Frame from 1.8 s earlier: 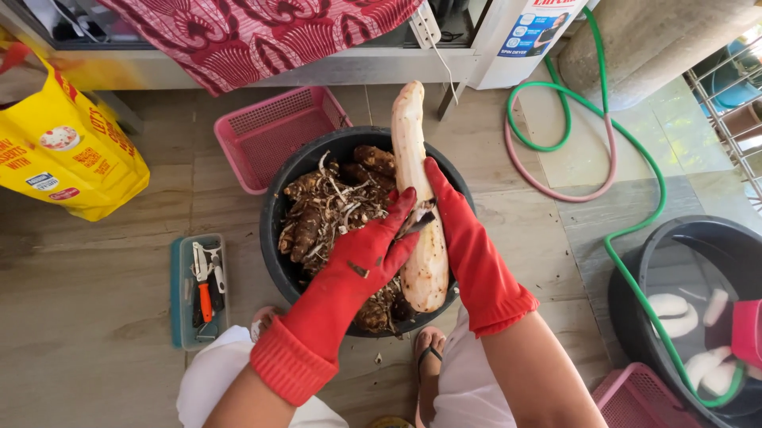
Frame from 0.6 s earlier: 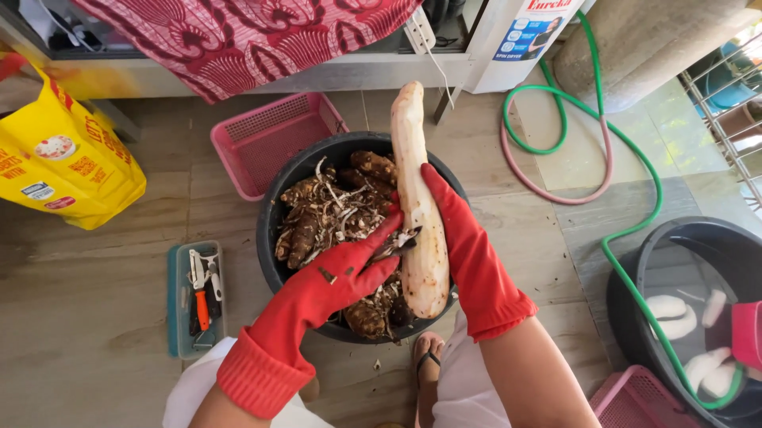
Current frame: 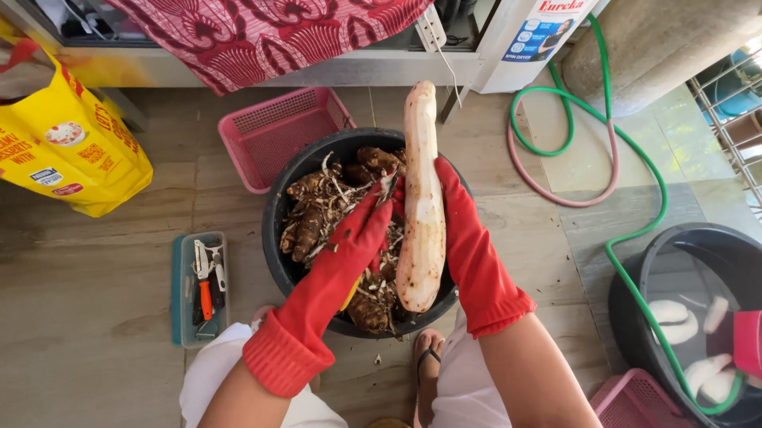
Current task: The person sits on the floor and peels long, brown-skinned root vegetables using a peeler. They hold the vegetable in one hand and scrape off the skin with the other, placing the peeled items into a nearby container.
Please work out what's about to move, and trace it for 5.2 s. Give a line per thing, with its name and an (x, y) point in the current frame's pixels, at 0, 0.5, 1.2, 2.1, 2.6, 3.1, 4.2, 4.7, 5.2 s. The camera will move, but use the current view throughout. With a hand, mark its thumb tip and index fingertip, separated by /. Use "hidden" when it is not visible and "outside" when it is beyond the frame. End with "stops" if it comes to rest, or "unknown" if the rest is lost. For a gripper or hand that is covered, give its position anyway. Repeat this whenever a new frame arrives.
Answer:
long peeled white root: (423, 197) (455, 182) (461, 184) (473, 182) (460, 182) (451, 187) (426, 193) (418, 179) (444, 170)
yellow-handled peeler: (367, 247) (344, 256) (377, 237) (376, 237) (389, 247) (377, 265) (394, 259) (348, 292) (374, 230)
left hand: (390, 209)/(388, 185) (372, 222)/(365, 200) (380, 247)/(390, 218) (391, 236)/(391, 204) (399, 260)/(406, 212) (385, 276)/(401, 228) (396, 264)/(409, 217) (398, 253)/(365, 215) (393, 250)/(396, 222)
right hand: (443, 160)/(409, 180) (488, 152)/(444, 135) (507, 160)/(476, 147) (528, 161)/(481, 152) (506, 154)/(458, 162) (486, 149)/(441, 166) (441, 146)/(408, 180) (449, 150)/(419, 159) (466, 149)/(436, 144)

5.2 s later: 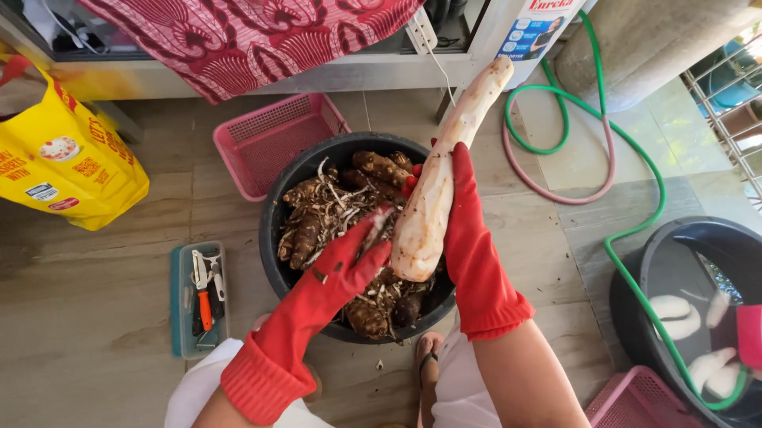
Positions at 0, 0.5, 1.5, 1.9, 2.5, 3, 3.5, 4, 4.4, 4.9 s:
long peeled white root: (441, 172) (420, 172) (379, 199) (363, 217) (353, 248) (365, 263) (364, 273) (372, 285) (377, 275) (379, 265)
yellow-handled peeler: (371, 235) (380, 229) (357, 214) (330, 171) (312, 166) (315, 194) (296, 184) (297, 172) (328, 200) (329, 205)
left hand: (391, 255)/(394, 226) (394, 242)/(391, 203) (370, 221)/(362, 178) (344, 190)/(319, 149) (322, 174)/(283, 133) (322, 214)/(325, 168) (309, 193)/(301, 154) (303, 176)/(312, 162) (336, 211)/(317, 156) (335, 208)/(319, 168)
right hand: (462, 151)/(432, 146) (450, 155)/(402, 184) (379, 177)/(362, 215) (340, 213)/(349, 195) (334, 254)/(344, 228) (347, 263)/(351, 240) (365, 261)/(354, 287) (372, 280)/(353, 287) (369, 272)/(358, 255) (365, 261)/(367, 236)

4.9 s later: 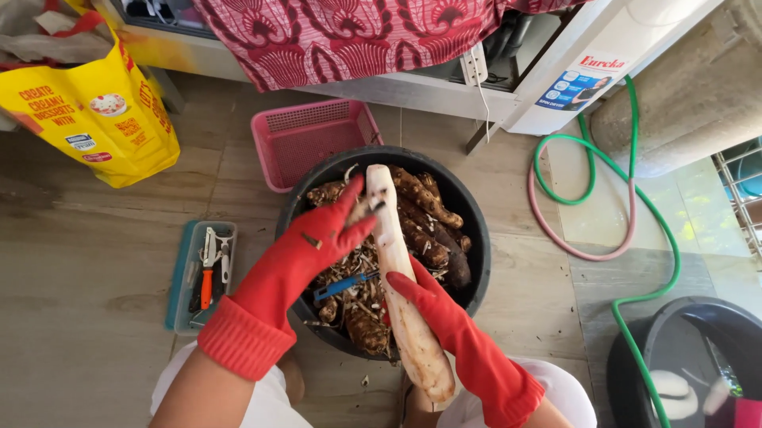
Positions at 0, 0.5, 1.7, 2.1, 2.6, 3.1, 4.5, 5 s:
long peeled white root: (400, 283) (394, 284) (572, 249) (633, 363) outside outside outside outside
yellow-handled peeler: (361, 214) (350, 198) hidden hidden hidden (312, 273) stops
blue peeler: (344, 285) (344, 285) (344, 285) (344, 285) (344, 285) (346, 274) (360, 260) (366, 280)
left hand: (369, 219)/(360, 177) (365, 207)/(344, 172) (350, 269)/(344, 243) (347, 284)/(344, 259) (345, 288)/(341, 260) (339, 307)/(326, 292) (349, 278)/(335, 258) (351, 290)/(344, 277)
right hand: (389, 276)/(391, 252) (373, 282)/(391, 250) (596, 226)/(563, 218) (651, 356)/(617, 341) outside outside (441, 245)/(461, 243) (438, 208)/(460, 199)

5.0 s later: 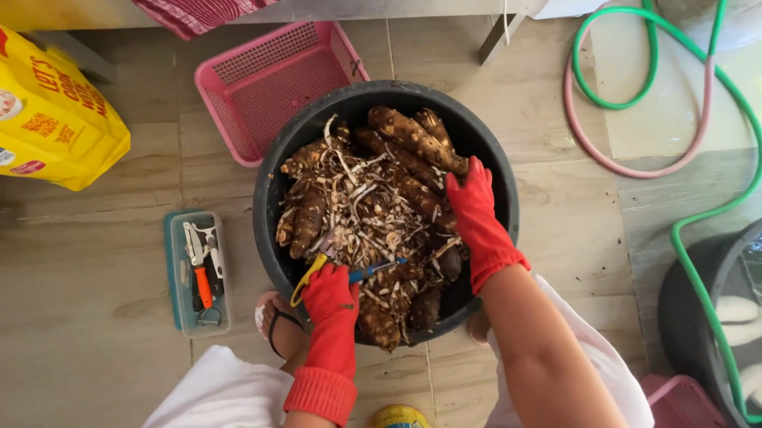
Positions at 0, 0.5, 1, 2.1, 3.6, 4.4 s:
blue peeler: (371, 270) (380, 279) (359, 243) (355, 260) (393, 276) (346, 235)
brown-skinned tapered root: (416, 139) (411, 149) (413, 151) (386, 264) (384, 268) (380, 269)
left hand: (355, 286)/(345, 272) (361, 292)/(356, 280) (360, 271)/(354, 268) (354, 283)/(344, 278) (385, 299)/(372, 299) (347, 251)/(334, 256)
right hand: (446, 176)/(472, 160) (437, 185)/(449, 158) (428, 174)/(436, 176) (390, 306)/(402, 306) (395, 296)/(413, 287) (395, 298)/(413, 288)

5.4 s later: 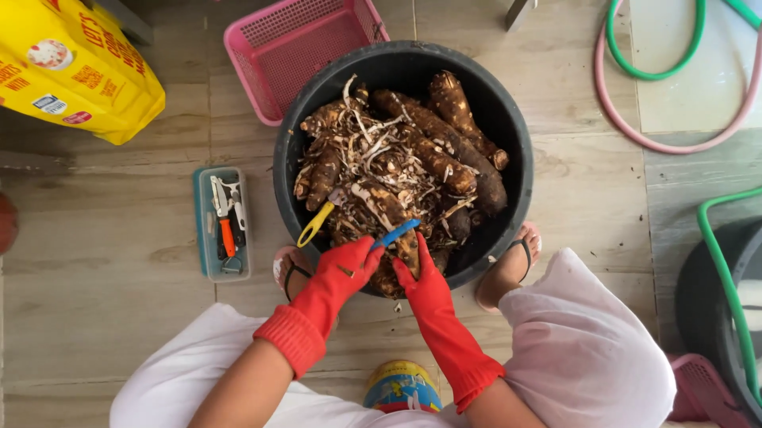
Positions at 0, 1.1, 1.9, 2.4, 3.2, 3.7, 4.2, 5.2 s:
blue peeler: (394, 234) (343, 193) (390, 223) (375, 196) (357, 194) (349, 189) (378, 223) (357, 187)
left hand: (381, 250)/(369, 250) (338, 203)/(331, 208) (378, 244)/(370, 237) (370, 226)/(364, 229) (347, 212)/(339, 215) (343, 209)/(342, 221) (367, 242)/(358, 240) (353, 201)/(345, 214)
right hand: (392, 260)/(420, 232) (393, 271)/(417, 237) (389, 261)/(411, 229) (387, 262)/(411, 227) stops

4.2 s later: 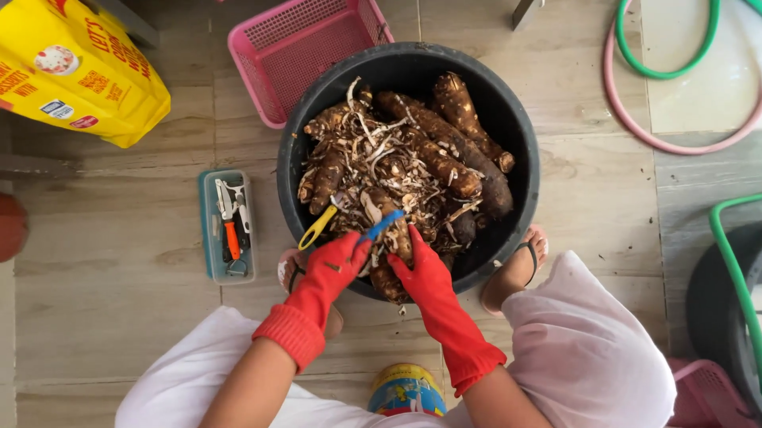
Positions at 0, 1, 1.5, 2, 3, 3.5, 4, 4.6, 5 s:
blue peeler: (381, 226) (361, 189) (359, 197) (354, 200) (356, 194) (373, 229) (375, 204) (352, 182) (372, 229)
left hand: (370, 245)/(361, 242) (356, 203)/(348, 217) (350, 214)/(347, 225) (352, 210)/(346, 220) (348, 211)/(351, 230) (359, 240)/(348, 241) (364, 214)/(356, 224) (342, 195)/(331, 203) (358, 221)/(345, 222)
right hand: (390, 257)/(412, 225) (386, 263)/(410, 227) (392, 268)/(406, 227) (394, 267)/(409, 226) (390, 267)/(404, 230) (387, 267)/(400, 233) stops

